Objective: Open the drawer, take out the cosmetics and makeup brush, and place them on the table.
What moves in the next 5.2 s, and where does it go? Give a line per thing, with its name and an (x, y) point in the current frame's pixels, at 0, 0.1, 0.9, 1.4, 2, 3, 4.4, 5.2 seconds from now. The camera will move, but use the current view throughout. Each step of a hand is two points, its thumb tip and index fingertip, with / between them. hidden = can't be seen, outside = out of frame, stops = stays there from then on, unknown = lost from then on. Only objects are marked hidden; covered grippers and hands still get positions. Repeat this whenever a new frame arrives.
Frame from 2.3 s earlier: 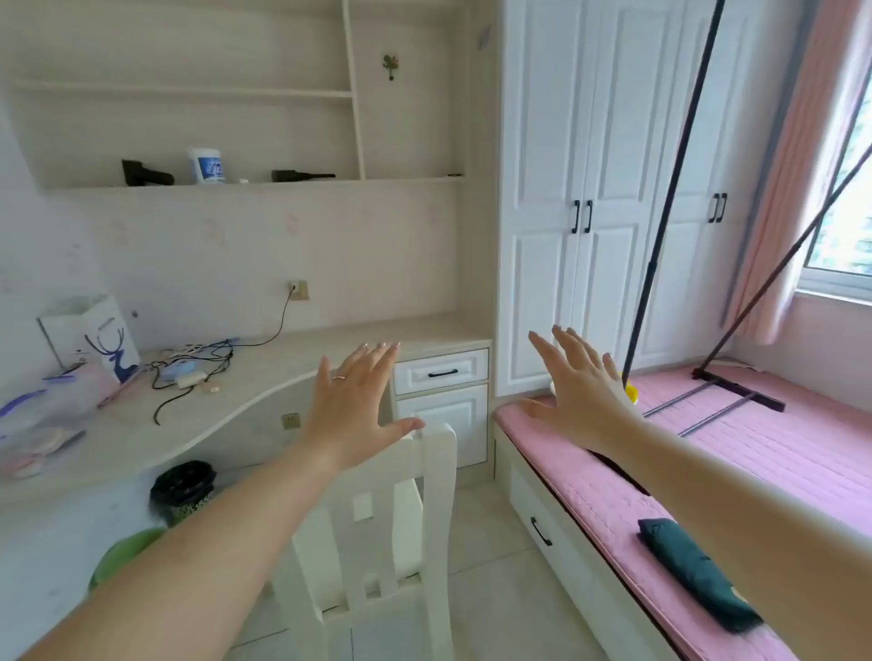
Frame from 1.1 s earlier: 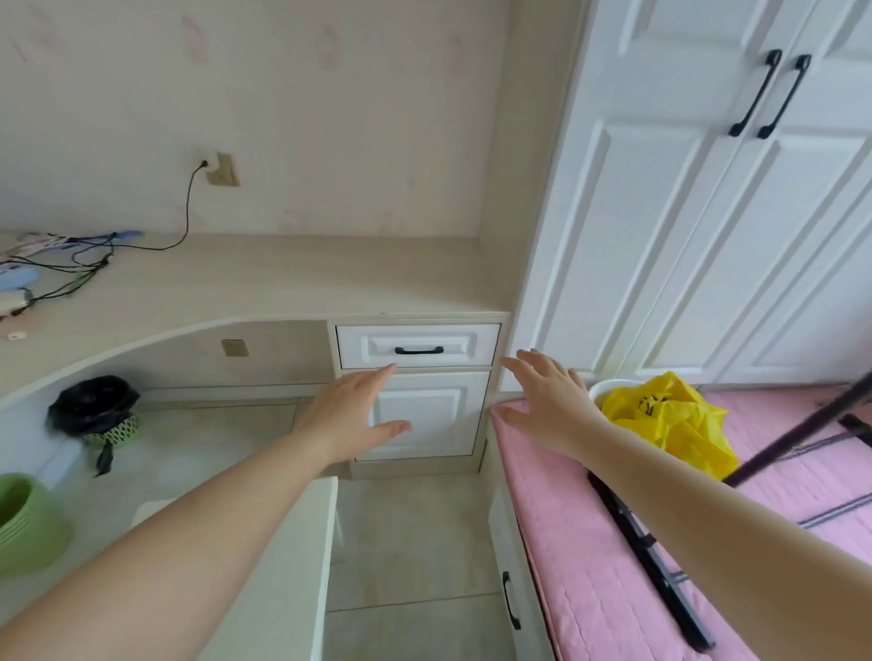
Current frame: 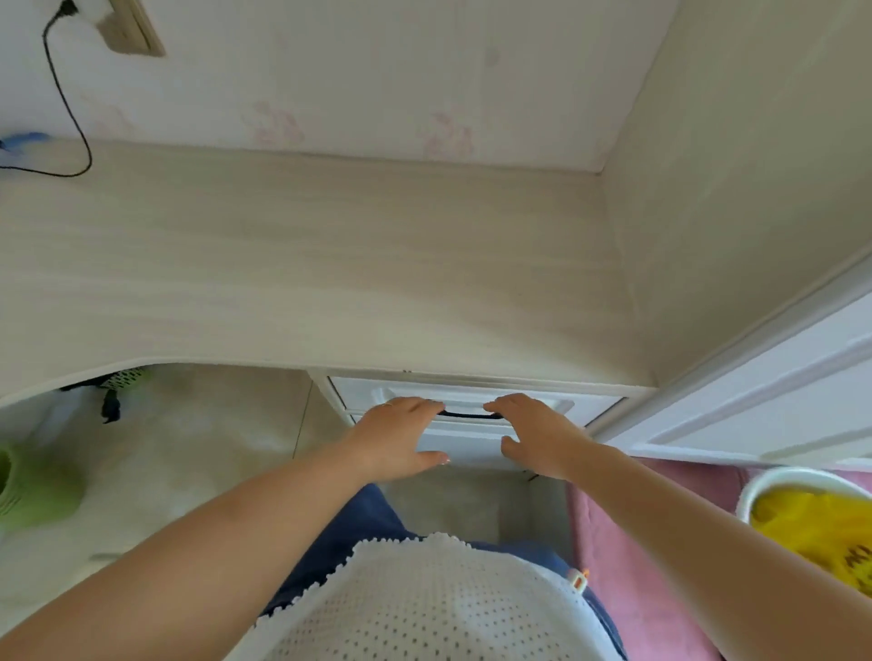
white drawer with black handle: (471, 402) (471, 402) (457, 401) (459, 428) (454, 476) (445, 485) (461, 395) (461, 395)
light blue cosmetic bottle: hidden hidden hidden (336, 509) (336, 509) (336, 509) (463, 482) (374, 409)
coral pink lip gloss: hidden hidden hidden (396, 515) (396, 515) (396, 515) (499, 493) (419, 414)
left hand: (450, 454)/(446, 395) (439, 430)/(443, 382) (419, 458)/(436, 414) (411, 514)/(432, 464) (390, 615)/(421, 550) (364, 568)/(392, 531) (463, 492)/(481, 465) (398, 399)/(412, 370)
right hand: (502, 433)/(486, 398) (496, 417)/(482, 391) (449, 446)/(452, 413) (450, 508)/(446, 467) (437, 591)/(438, 545) (435, 549)/(444, 545) (508, 484)/(521, 501) (452, 406)/(459, 387)

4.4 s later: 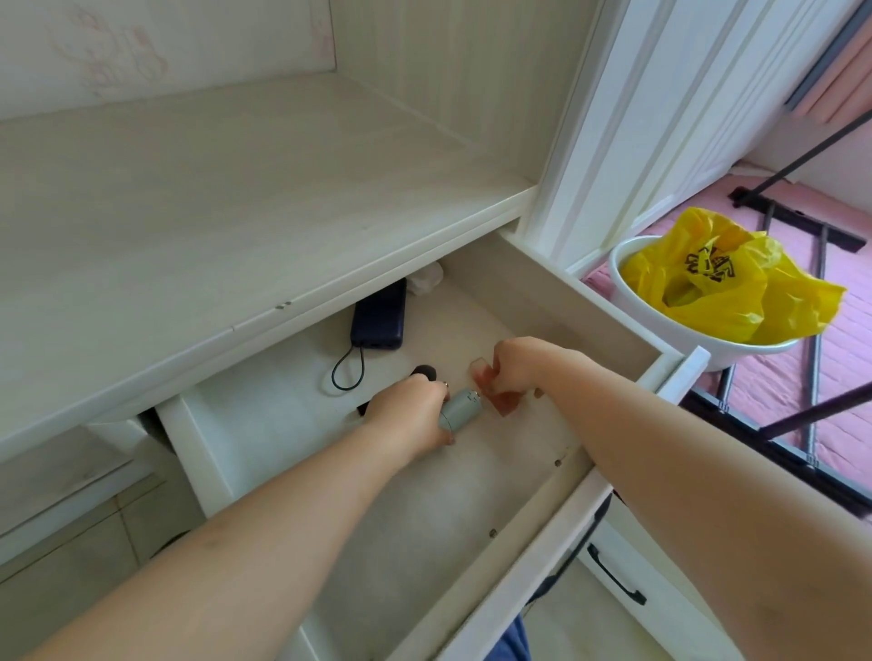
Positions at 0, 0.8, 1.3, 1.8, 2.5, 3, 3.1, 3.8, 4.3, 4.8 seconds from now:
light blue cosmetic bottle: (454, 413) (323, 317) outside outside outside outside stops
coral pink lip gloss: (496, 388) (397, 261) outside outside outside outside outside stops
thin pink eyeshadow brush: (334, 475) (334, 475) (334, 475) (334, 475) (334, 475) (334, 475) (334, 475) (334, 475) (334, 475) (393, 425)
slim silver-white cosmetic tube: (382, 426) (382, 426) (382, 426) (382, 426) (382, 426) (382, 426) (382, 426) (382, 426) (382, 426) (399, 407)
left hand: (456, 434)/(447, 395) (322, 305)/(309, 250) outside outside outside outside outside (400, 336)/(403, 327) (395, 417)/(391, 405) (373, 433)/(372, 424)
right hand: (487, 386)/(508, 392) (402, 271)/(389, 245) outside outside outside outside outside (461, 338)/(450, 310) (430, 386)/(413, 380) (419, 402)/(417, 393)

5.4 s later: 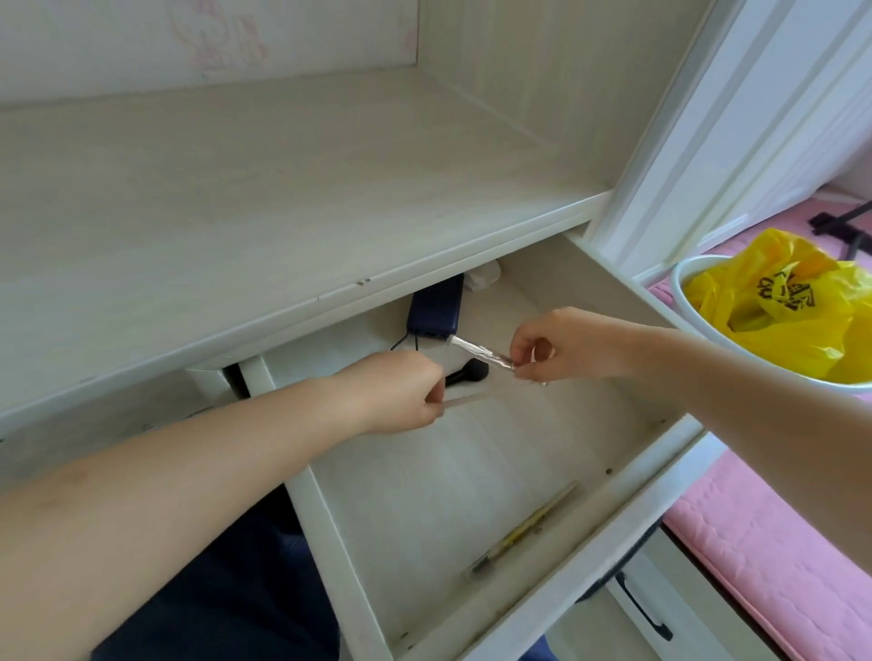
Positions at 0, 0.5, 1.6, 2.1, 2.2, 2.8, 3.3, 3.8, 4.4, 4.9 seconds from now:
thin pink eyeshadow brush: (461, 401) (257, 280) outside outside outside outside stops
slim silver-white cosmetic tube: (488, 354) (354, 169) outside outside outside stops
left hand: (440, 404)/(433, 403) (250, 316)/(260, 294) outside outside outside outside (194, 94)/(218, 75) (447, 284)/(464, 272) (451, 386)/(453, 364) (434, 402)/(445, 391)
right hand: (512, 373)/(511, 372) (371, 224)/(360, 209) outside outside outside outside (310, 127)/(285, 107) (483, 357)/(452, 354) (508, 460)/(496, 477) (542, 500)/(511, 508)

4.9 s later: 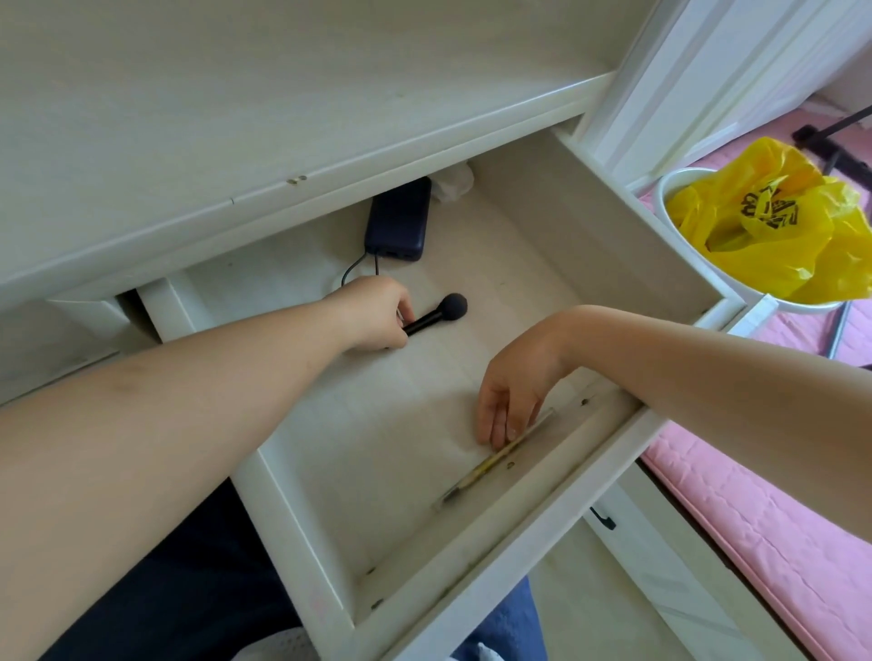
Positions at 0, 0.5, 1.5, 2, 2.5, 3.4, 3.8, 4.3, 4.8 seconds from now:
black powder brush: (436, 315) (440, 282) (349, 219) (365, 237) outside outside outside outside outside
thin yellow eyebrow pencil: (496, 458) (500, 423) (450, 492) (455, 495) (281, 237) outside outside outside outside
left hand: (400, 333)/(413, 321) (425, 318)/(433, 309) (357, 287)/(363, 261) (376, 298)/(381, 275) (132, 36)/outside outside outside outside (107, 102)/(124, 64)
right hand: (514, 433)/(481, 440) (511, 416)/(484, 427) (472, 470)/(436, 475) (465, 478)/(451, 484) (323, 262)/(274, 257) outside outside outside (234, 125)/(203, 66)

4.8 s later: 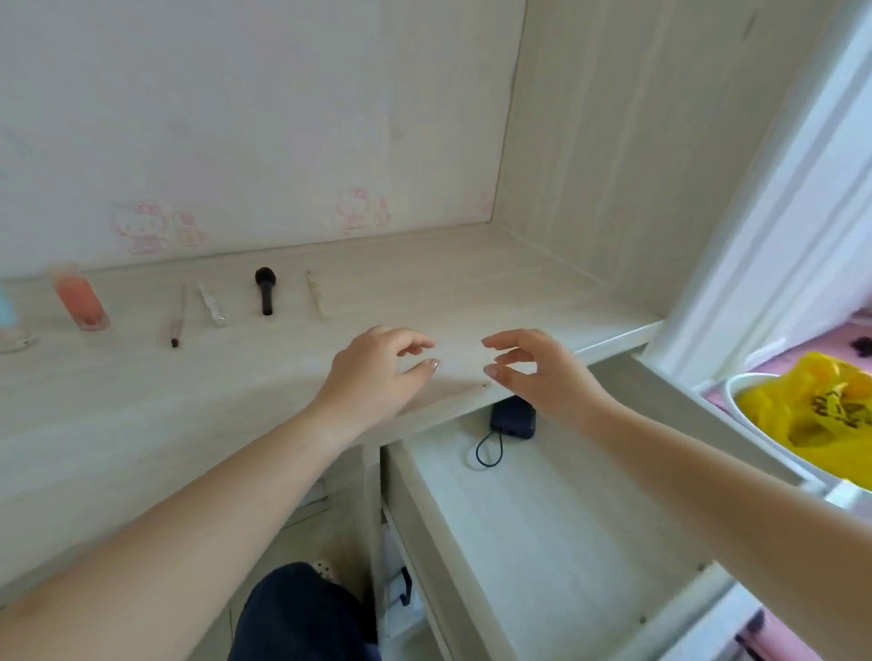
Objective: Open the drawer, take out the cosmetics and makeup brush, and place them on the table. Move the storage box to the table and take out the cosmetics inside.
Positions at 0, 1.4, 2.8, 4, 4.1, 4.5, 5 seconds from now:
white drawer with black handle: (572, 525) (566, 457) (529, 418) stops
left hand: (434, 359)/(437, 342) (597, 545)/(619, 479) (476, 407)/(491, 348) (398, 265)/(381, 235) (384, 249)/(365, 220) (286, 105)/(254, 69) (480, 31)/outside
right hand: (481, 367)/(481, 346) (638, 496)/(618, 443) (540, 422)/(543, 358) (436, 261)/(433, 226) (415, 249)/(409, 213) (313, 88)/(296, 38) (474, 5)/outside

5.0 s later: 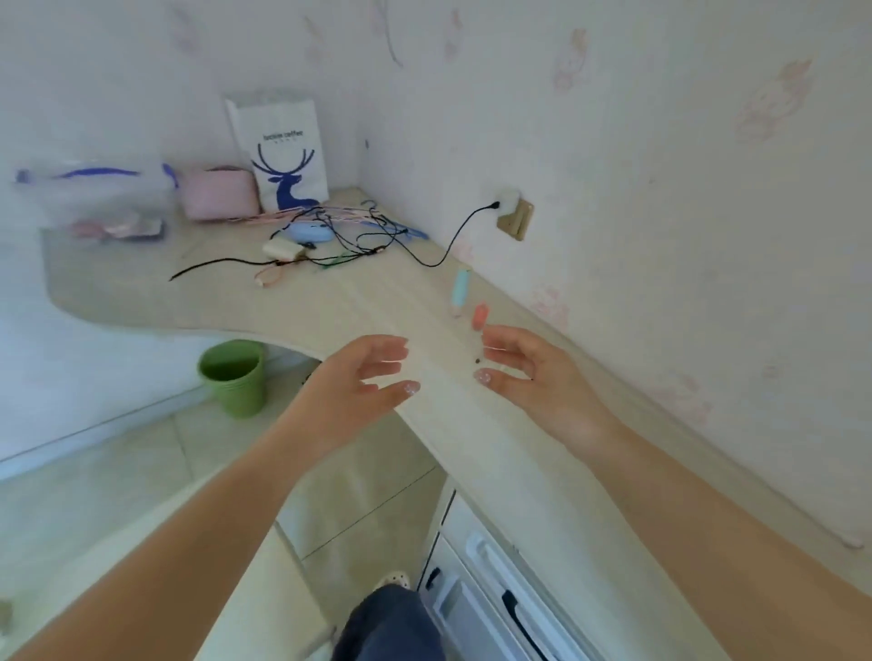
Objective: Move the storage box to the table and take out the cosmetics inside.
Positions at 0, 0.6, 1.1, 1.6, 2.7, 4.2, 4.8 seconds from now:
left hand: (416, 386)/(412, 345) outside unknown
right hand: (473, 373)/(477, 330) outside unknown

